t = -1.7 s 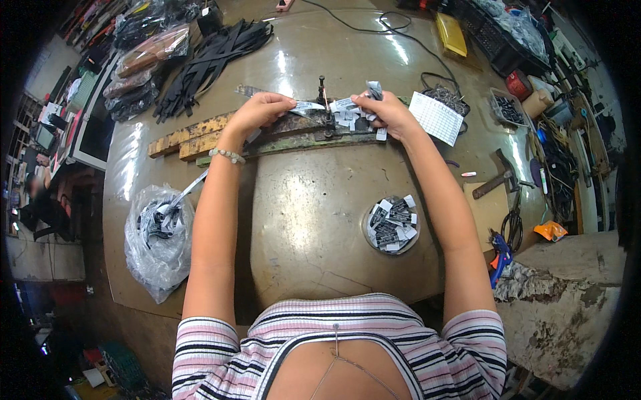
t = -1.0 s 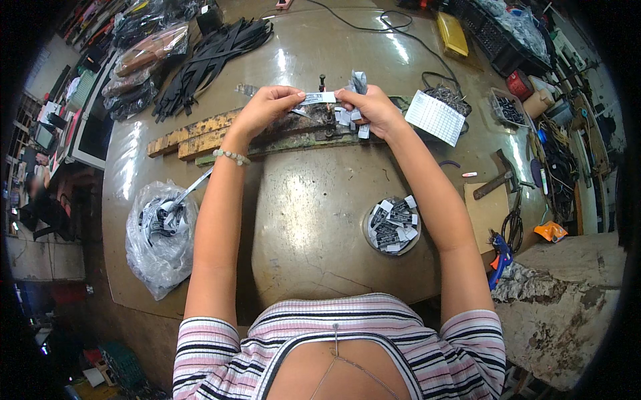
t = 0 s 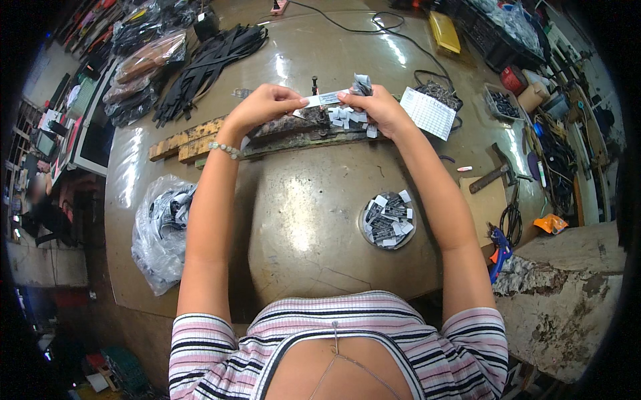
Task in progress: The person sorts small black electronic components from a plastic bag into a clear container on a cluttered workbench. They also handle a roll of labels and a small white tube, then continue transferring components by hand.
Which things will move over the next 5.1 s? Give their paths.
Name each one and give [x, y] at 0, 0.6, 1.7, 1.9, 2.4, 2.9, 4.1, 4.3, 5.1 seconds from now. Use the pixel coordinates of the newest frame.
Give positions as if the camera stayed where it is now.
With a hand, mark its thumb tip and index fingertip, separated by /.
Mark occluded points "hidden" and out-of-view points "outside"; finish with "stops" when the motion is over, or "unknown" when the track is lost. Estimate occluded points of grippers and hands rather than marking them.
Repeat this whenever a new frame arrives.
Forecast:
white printed label ribbon: [322, 99] [319, 102] [130, 159] [155, 169] [166, 217] hidden hidden hidden hidden
small bunch of cut labels: [362, 86] [365, 89] [413, 173] [384, 200] [381, 215] hidden hidden hidden hidden
plastic bag of white label ribbon: [163, 230] [163, 230] [163, 230] [163, 230] [176, 224] [168, 226] [282, 325] [294, 295] [301, 297]
left hand: [304, 102]/[300, 109] [298, 103]/[297, 109] [115, 180]/[121, 160] [139, 192]/[142, 179] [170, 220]/[165, 215] [153, 230]/[144, 227] [251, 302]/[225, 257] [268, 295]/[248, 259] [271, 285]/[264, 273]
right hand: [338, 95]/[343, 102] [345, 98]/[346, 106] [387, 181]/[397, 184] [374, 195]/[387, 194] [386, 224]/[378, 191] [179, 193]/[184, 195] [229, 337]/[190, 305] [257, 322]/[231, 293] [250, 284]/[239, 271]

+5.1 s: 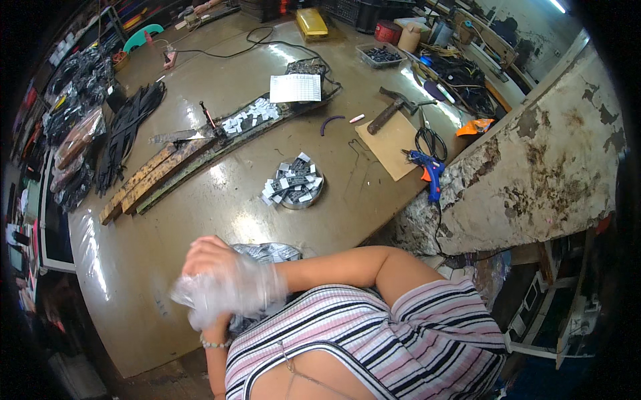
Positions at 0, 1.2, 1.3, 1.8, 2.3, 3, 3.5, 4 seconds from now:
plastic bag of white label ribbon: [255, 285] [124, 320] [116, 297] [118, 235] [228, 314] [201, 284] [188, 268] hidden
left hand: [231, 289]/[222, 282] [108, 286]/[106, 271] [117, 275]/[101, 262] [121, 260]/[112, 252] [177, 296]/[161, 269] [188, 271]/[181, 266] [169, 280]/[150, 281] [160, 294]/[144, 273]
right hand: [199, 280]/[185, 268] [162, 203]/[165, 204] [179, 264]/[174, 254] [192, 312]/[167, 291] [192, 261]/[165, 267] [209, 283]/[195, 265] [209, 281]/[196, 255] outside

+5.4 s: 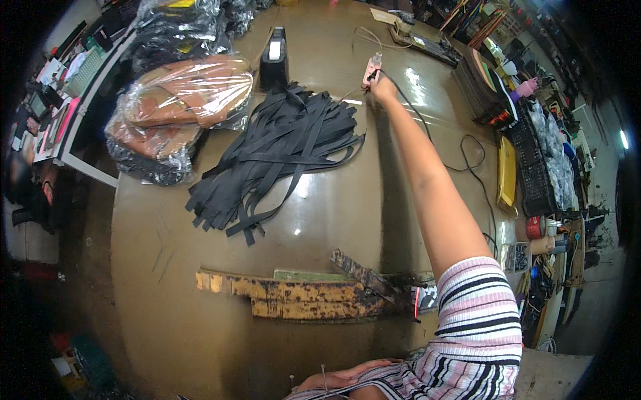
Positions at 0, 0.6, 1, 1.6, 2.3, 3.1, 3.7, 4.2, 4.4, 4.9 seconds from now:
long wooden hot-wire cutter: [356, 297] [356, 297] [356, 297] [377, 272] [420, 202] stops
black power plug with cord: [374, 76] [368, 79] [370, 86] [376, 101] hidden hidden hidden hidden hidden hidden
curved purple strip: [462, 318] [462, 318] [462, 318] [462, 318] [471, 305] [483, 297] stops
wooden drawer: hidden hidden hidden hidden hidden [227, 383] [237, 399] [223, 368] [248, 393] hidden
large clear plastic bag: hidden hidden hidden hidden hidden hidden outside outside outside [371, 399]
right hand: [370, 82]/[377, 80] [363, 81]/[363, 83] [491, 291]/[472, 290] [434, 300]/[428, 284] [472, 304]/[470, 299] outside outside/[239, 399] outside outside [432, 390]/[430, 385]

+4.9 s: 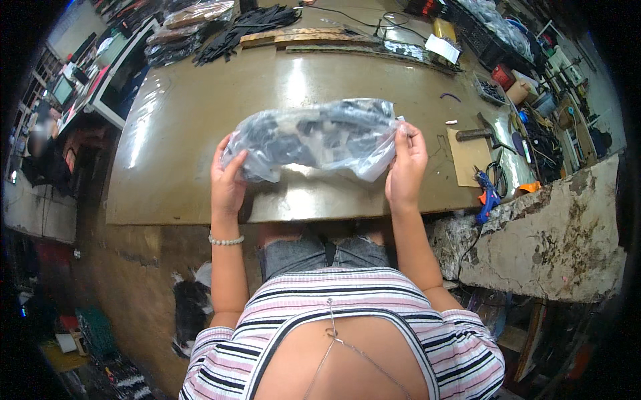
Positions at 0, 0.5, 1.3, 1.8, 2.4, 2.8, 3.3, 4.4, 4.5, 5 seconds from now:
large clear plastic bag: [316, 138] [295, 161] [302, 163] [279, 151] [257, 134] [266, 150] [256, 154] [260, 153] [261, 154] [283, 156]
pile of small black labels: [311, 138] [295, 167] [289, 175] [289, 175] [235, 166] [251, 173] [256, 154] [256, 164] [256, 164] [278, 166]
left hand: [243, 155]/[235, 136] [202, 149]/[206, 148] [353, 110]/[341, 116] [278, 92]/[266, 91] [252, 121]/[249, 130] [267, 116]/[261, 126] [238, 109]/[231, 109] [215, 169]/[215, 161] [212, 163]/[210, 158] [221, 168]/[219, 160]
right hand: [402, 128]/[395, 122] [397, 144]/[392, 139] [362, 154]/[357, 146] [356, 173]/[364, 129] [306, 188]/[289, 182] [286, 137]/[285, 129] [335, 209]/[319, 201] [288, 229]/[270, 218] [281, 220]/[266, 209] [243, 196]/[233, 188]

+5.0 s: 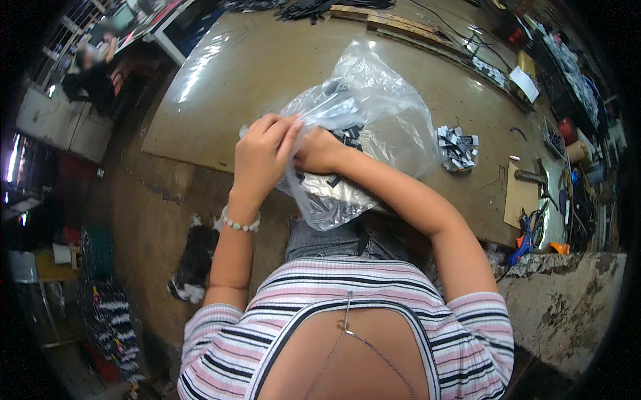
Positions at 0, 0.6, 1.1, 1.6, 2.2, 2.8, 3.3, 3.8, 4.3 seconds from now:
large clear plastic bag: [356, 135] [353, 126] [338, 123] [332, 125] [301, 88] [306, 87] [309, 59] [332, 58] [308, 57]
pile of small black labels: [343, 143] [345, 136] [350, 129] [331, 134] [292, 87] [288, 91] [305, 66] [348, 89] [341, 118]
clear rectangular container: [553, 140] [553, 140] [553, 140] [553, 141] [527, 106] [350, 153] stops
left hand: [294, 128]/[293, 119] [266, 117]/[276, 116] [247, 125]/[258, 117] [238, 128]/[251, 117] [215, 86]/[230, 79] [232, 91]/[238, 88] [236, 45]/[247, 43] [240, 43]/[253, 32] [215, 70]/[228, 59]
right hand: [300, 161]/[291, 151] [360, 109]/[367, 104] [365, 132]/[357, 115] [539, 139]/[544, 136] [513, 119]/[514, 109] [321, 171]/[329, 145] [351, 30]/[356, 35] [411, 30]/[405, 33] [399, 39]/[393, 40]

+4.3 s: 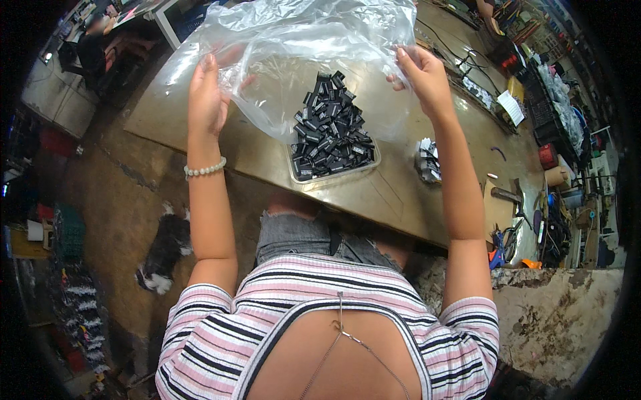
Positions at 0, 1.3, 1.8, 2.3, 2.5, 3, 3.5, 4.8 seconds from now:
large clear plastic bag: [306, 55] [314, 44] [310, 44] [332, 33] [339, 52] [382, 37] [453, 254] [430, 259]
pile of small black labels: [330, 118] [333, 148] stops
left hand: [213, 55]/[227, 46] [185, 59]/[210, 45] [178, 57]/[201, 40] [188, 24]/[202, 16] [208, 37]/[224, 25] [324, 64]/[328, 56] [427, 254]/[435, 253] [397, 272]/[407, 250]
right hand: [397, 49]/[390, 50] [427, 55]/[416, 49] [438, 58]/[430, 47] [460, 40]/[454, 28] [453, 63]/[452, 44] [329, 156]/[326, 79] [456, 281]/[500, 208] [427, 285]/[451, 259]

